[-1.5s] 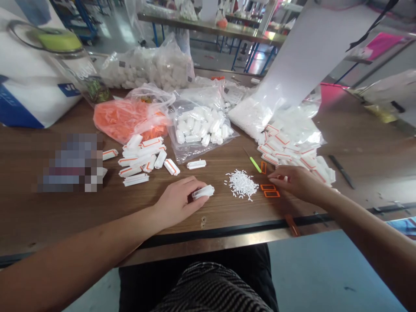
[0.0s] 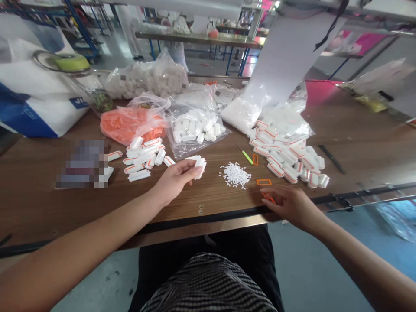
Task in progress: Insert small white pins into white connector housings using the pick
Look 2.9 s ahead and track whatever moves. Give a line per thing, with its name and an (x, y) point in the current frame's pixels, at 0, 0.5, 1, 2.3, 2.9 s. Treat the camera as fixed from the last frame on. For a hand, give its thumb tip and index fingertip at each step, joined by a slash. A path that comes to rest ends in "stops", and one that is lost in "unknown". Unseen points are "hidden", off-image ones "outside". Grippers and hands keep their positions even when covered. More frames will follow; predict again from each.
white connector housing: (200, 166) (203, 171) (202, 173) (206, 178) (207, 177)
orange rectangular plastic frame: (269, 198) (268, 197) (264, 195) (207, 176) hidden
left hand: (204, 167)/(203, 169) (205, 171)/(208, 172) (205, 176)/(205, 173) (213, 189)/(211, 179) (211, 185)/(214, 178)
right hand: (266, 198)/(260, 193) (265, 196)/(260, 194) (263, 194)/(268, 201) (211, 177)/(214, 186) (208, 179)/(210, 177)

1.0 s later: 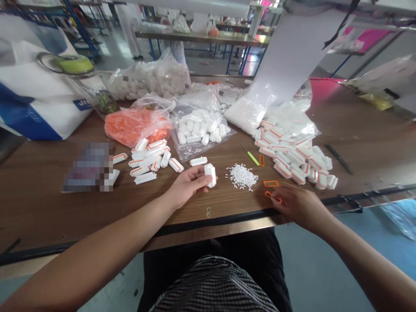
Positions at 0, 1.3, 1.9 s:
orange rectangular plastic frame: (274, 197) (218, 180) hidden
left hand: (214, 178)/(213, 175) (221, 191)/(218, 181) (220, 187)/(222, 180)
right hand: (271, 195)/(276, 202) (219, 179)/(223, 189) (217, 181)/(219, 179)

